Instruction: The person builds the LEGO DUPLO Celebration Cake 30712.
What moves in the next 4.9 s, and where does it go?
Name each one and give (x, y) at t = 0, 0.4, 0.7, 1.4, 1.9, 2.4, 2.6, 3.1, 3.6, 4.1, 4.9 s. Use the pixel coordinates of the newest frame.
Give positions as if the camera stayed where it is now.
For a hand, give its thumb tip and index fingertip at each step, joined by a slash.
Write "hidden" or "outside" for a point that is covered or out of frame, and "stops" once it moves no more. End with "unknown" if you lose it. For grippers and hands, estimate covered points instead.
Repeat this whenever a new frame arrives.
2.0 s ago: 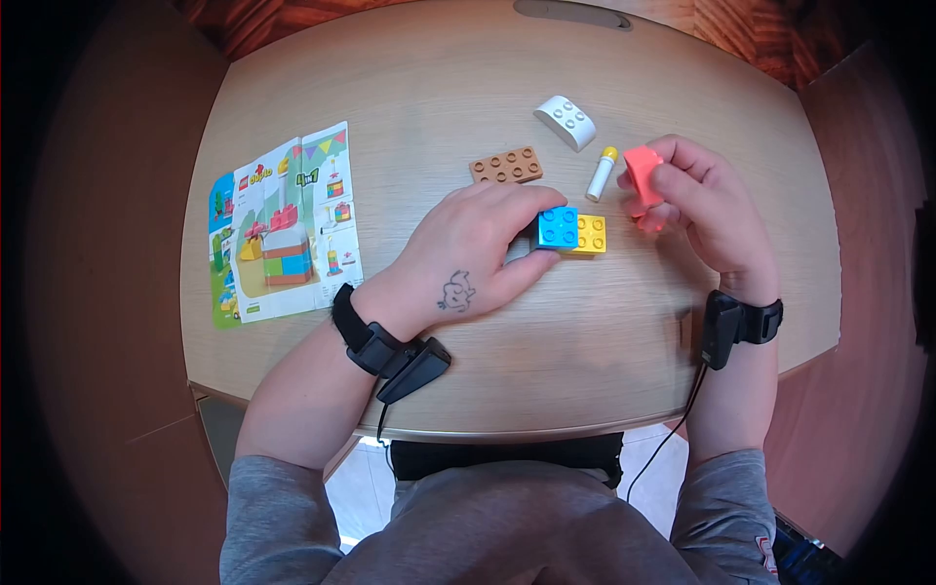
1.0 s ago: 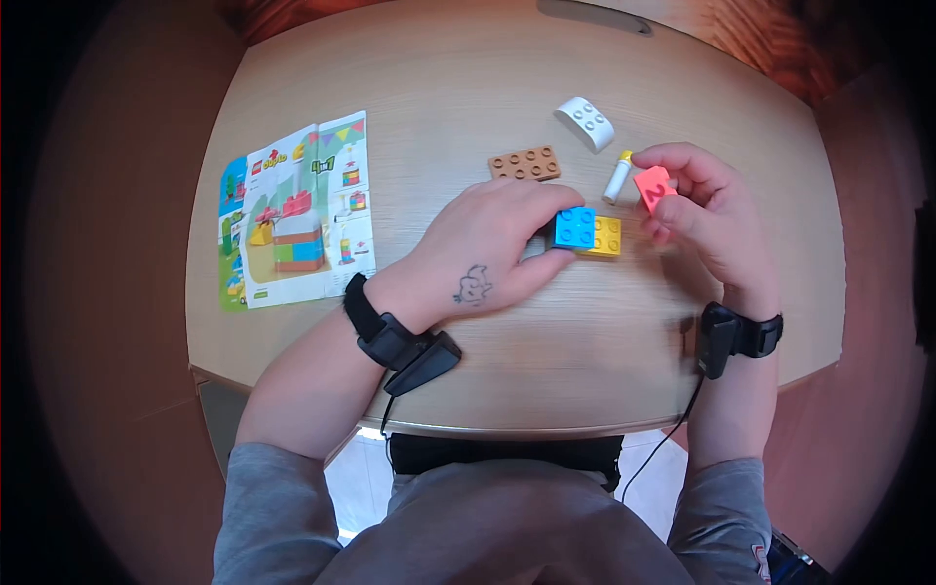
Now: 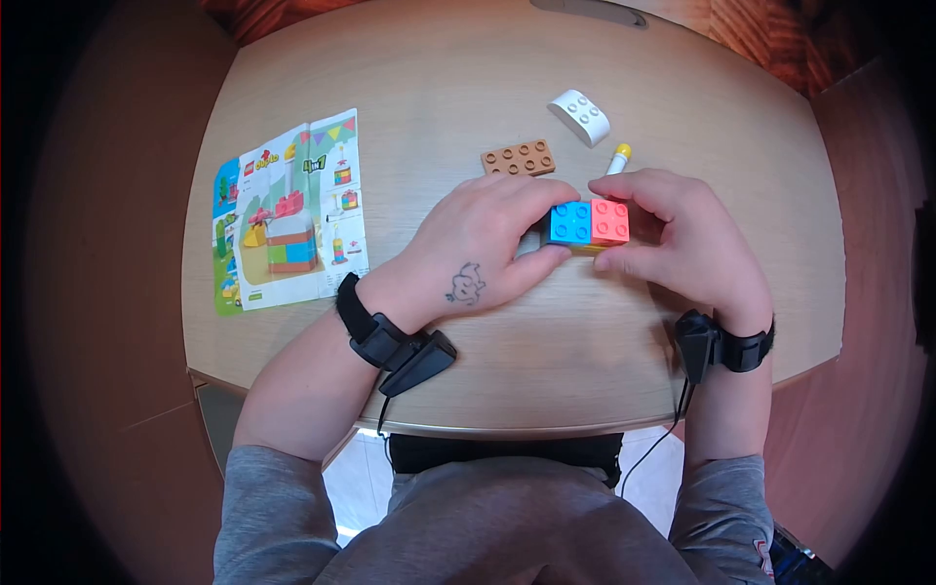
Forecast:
coral square brick: (610, 222) (611, 223) (609, 224) (602, 228) (594, 227) (592, 224) (589, 225) (588, 231) (638, 215) (597, 229) (589, 232)
blue, yellow and green brick stack: (581, 228) (580, 229) (576, 229) (565, 235) (558, 233) (559, 231) (556, 233) stops
left hand: (556, 250)/(569, 199) (555, 250)/(569, 200) (554, 252)/(571, 201) (557, 257)/(569, 206) (549, 252)/(568, 201) (554, 252)/(570, 182) (559, 253)/(561, 204) (554, 257)/(552, 220) stops
right hand: (607, 253)/(599, 186) (619, 253)/(607, 189) (611, 255)/(595, 207) (598, 256)/(591, 209) (587, 260)/(584, 209) (601, 256)/(598, 191) (596, 250)/(589, 203) (592, 254)/(586, 212) (624, 249)/(620, 185) (605, 254)/(596, 209) (611, 259)/(582, 205)

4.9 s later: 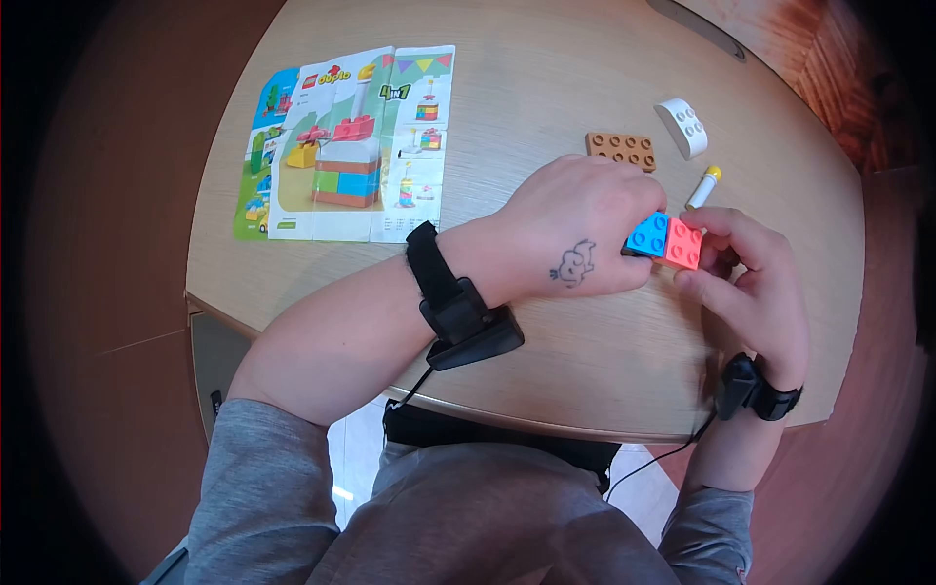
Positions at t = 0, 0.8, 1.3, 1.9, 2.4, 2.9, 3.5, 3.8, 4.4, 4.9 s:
blue, yellow and green brick stack: (652, 238) (653, 238) (655, 236) (677, 250) (677, 250) (670, 277) (657, 259) (652, 251) (648, 236) (650, 241)
brown 2x4 plate: (622, 151) (622, 151) (622, 151) (630, 152) (674, 192) (675, 252) (696, 248) (681, 244) (679, 231) (682, 235)
left hand: (638, 253)/(640, 216) (647, 259)/(641, 212) (643, 254)/(644, 213) (643, 196)/(641, 145) (648, 197)/(671, 159) (657, 276)/(677, 237) (661, 267)/(687, 224) (656, 268)/(682, 227) (659, 251)/(677, 219) (658, 254)/(679, 220)
right hand: (690, 275)/(678, 215) (653, 260)/(697, 228) (666, 262)/(675, 219) (770, 183)/(764, 178) (722, 219)/(732, 176) (690, 270)/(698, 218) (704, 263)/(706, 215) (702, 263)/(706, 216) (697, 255)/(700, 212) (712, 216)/(711, 188)

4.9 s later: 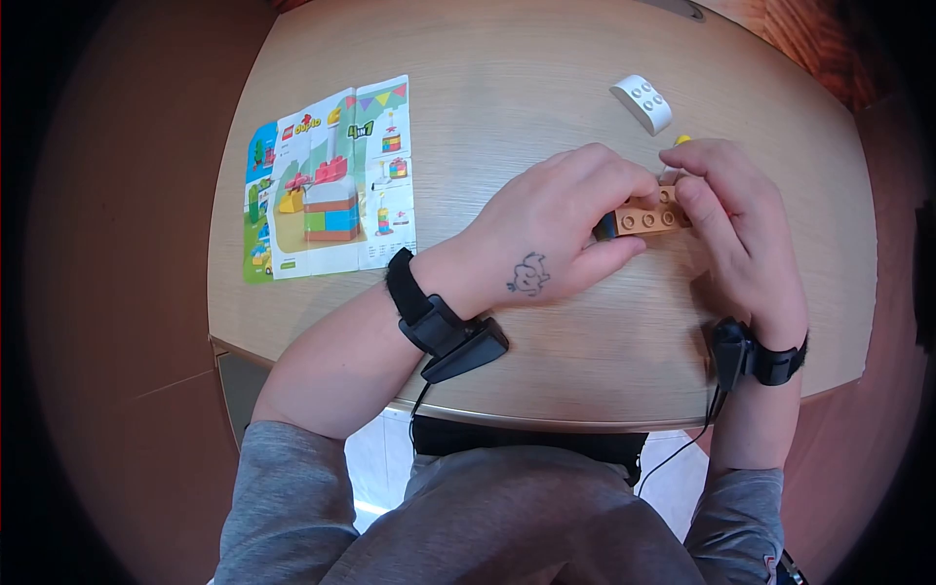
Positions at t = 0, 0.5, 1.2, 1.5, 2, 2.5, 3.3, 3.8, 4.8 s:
white toy candle with yellow flame: (683, 142) (683, 142) (690, 158) (694, 166) (698, 178) hidden hidden hidden hidden
right hand: (672, 189)/(671, 160) (678, 173)/(677, 134) (691, 174)/(684, 163) (699, 187)/(686, 167) (705, 182)/(685, 156) (689, 193)/(677, 171) (696, 193)/(682, 171) (696, 187)/(673, 162) (684, 198)/(666, 176)

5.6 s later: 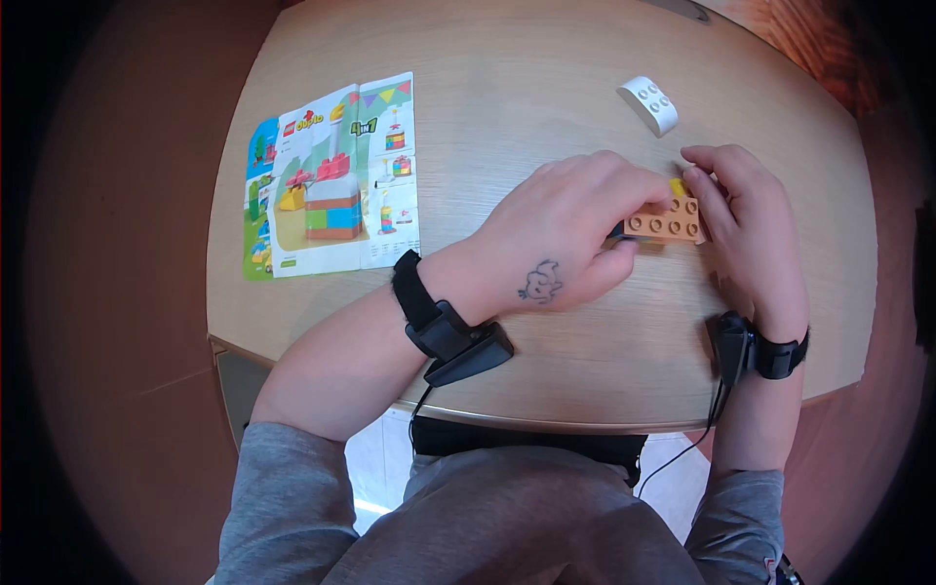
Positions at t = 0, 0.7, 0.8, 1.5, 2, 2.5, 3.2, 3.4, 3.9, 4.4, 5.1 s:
brown 2x4 plate: (664, 221) (645, 218) (648, 220) (651, 229) (647, 222) (647, 222) (652, 227) (649, 226) (640, 228) (640, 226) (578, 162)
white curved brick: (648, 105) (648, 105) (644, 98) (653, 140) stops
coral flower piece: hidden hidden hidden hidden (757, 235) (748, 198) (709, 198) (688, 208) (665, 210) (664, 217) (606, 145)
left hand: (627, 240)/(656, 202) (638, 242)/(636, 198) (637, 243)/(638, 200) (638, 252)/(642, 211) (632, 250)/(640, 205) (631, 248)/(638, 202) (640, 256)/(653, 199) (639, 257)/(650, 198) (641, 258)/(642, 198) (639, 257)/(636, 208) (610, 181)/(600, 128)
right hand: (699, 170)/(692, 155) (668, 165)/(670, 116) (661, 164)/(662, 112) (671, 174)/(675, 139) (775, 183)/(778, 185) (743, 205)/(743, 194) (718, 184)/(697, 158) (699, 195)/(674, 170) (674, 199)/(655, 185) (672, 205)/(663, 196) (713, 163)/(709, 152)

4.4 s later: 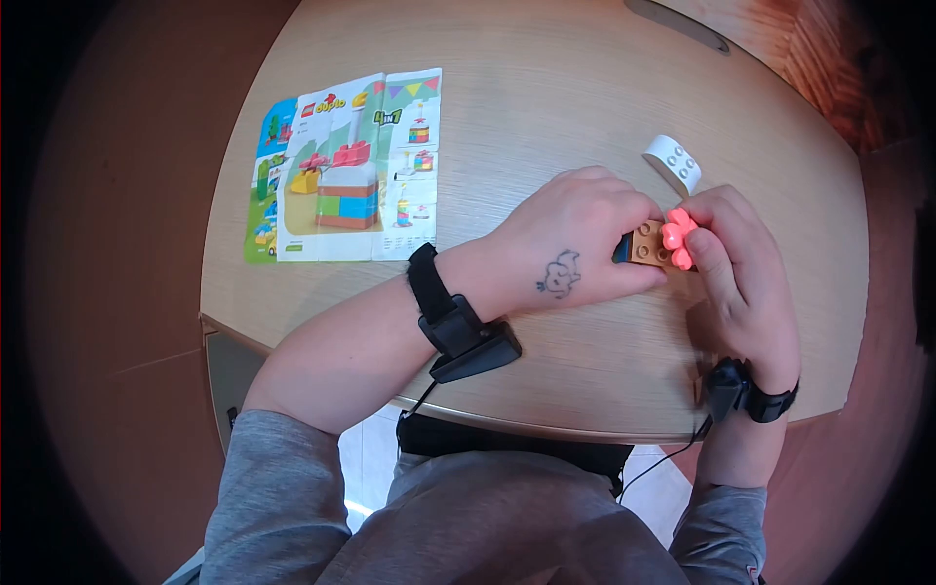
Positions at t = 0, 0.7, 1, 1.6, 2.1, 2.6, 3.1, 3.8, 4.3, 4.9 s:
coral square brick: hidden hidden (611, 152) (600, 136) stops
brown 2x4 plate: (654, 244) (603, 177) (589, 132) (579, 119) stops
white curved brick: (673, 164) (673, 164) (673, 164) (652, 223) (644, 233) (644, 235) (645, 237) (637, 233) (639, 232) (667, 204)
white toy candle with yellow flame: (703, 224) (703, 224) (690, 234) (676, 215) (692, 206) (677, 216) (683, 216) hidden hidden (694, 192)
coral flower piece: (679, 238) (629, 164) (589, 113) (587, 100) stops
left hand: (651, 274)/(652, 227) (630, 199)/(627, 147) (591, 148)/(566, 71) (640, 221)/(672, 188) (633, 246)/(653, 201) (636, 249)/(643, 208) (637, 249)/(639, 214) (633, 246)/(645, 213) (633, 245)/(644, 210) (638, 244)/(660, 185)
right hand: (689, 229)/(681, 219) (729, 193)/(725, 182) (681, 232)/(697, 225) (676, 230)/(682, 206) (678, 218)/(676, 161) (670, 224)/(659, 183) (668, 223)/(660, 181) (667, 230)/(655, 202) (665, 233)/(652, 191) (674, 227)/(678, 188)

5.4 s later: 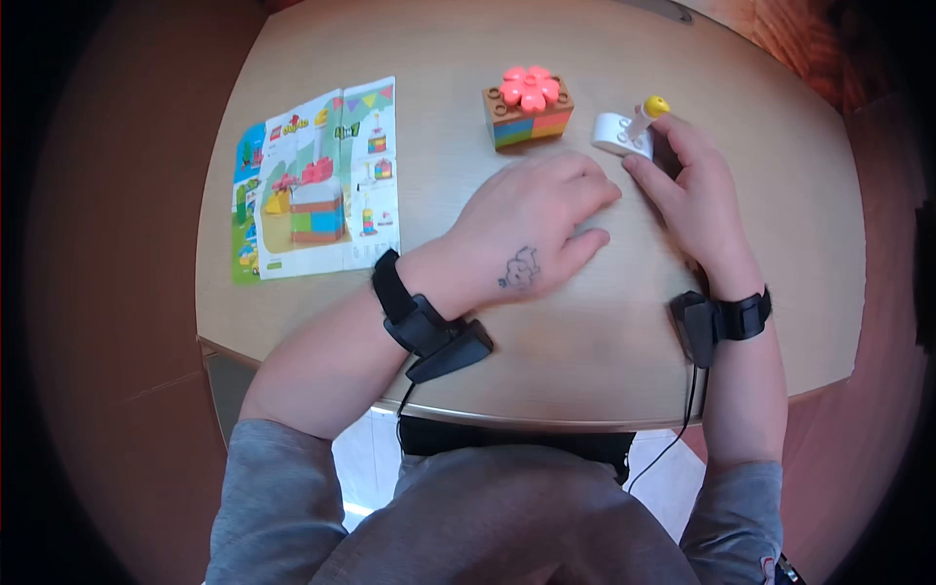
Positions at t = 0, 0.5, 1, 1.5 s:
white curved brick: (623, 136) (636, 140) (641, 163) (641, 163)
white toy candle with yellow flame: (646, 117) (654, 121) (660, 135) (660, 135)
left hand: (596, 231)/(607, 193) (601, 241)/(597, 231) (566, 305)/(554, 295) (499, 401)/(490, 389)
right hand: (632, 160)/(645, 120) (636, 157)/(650, 99) (679, 303)/(708, 224) (623, 469)/(621, 470)

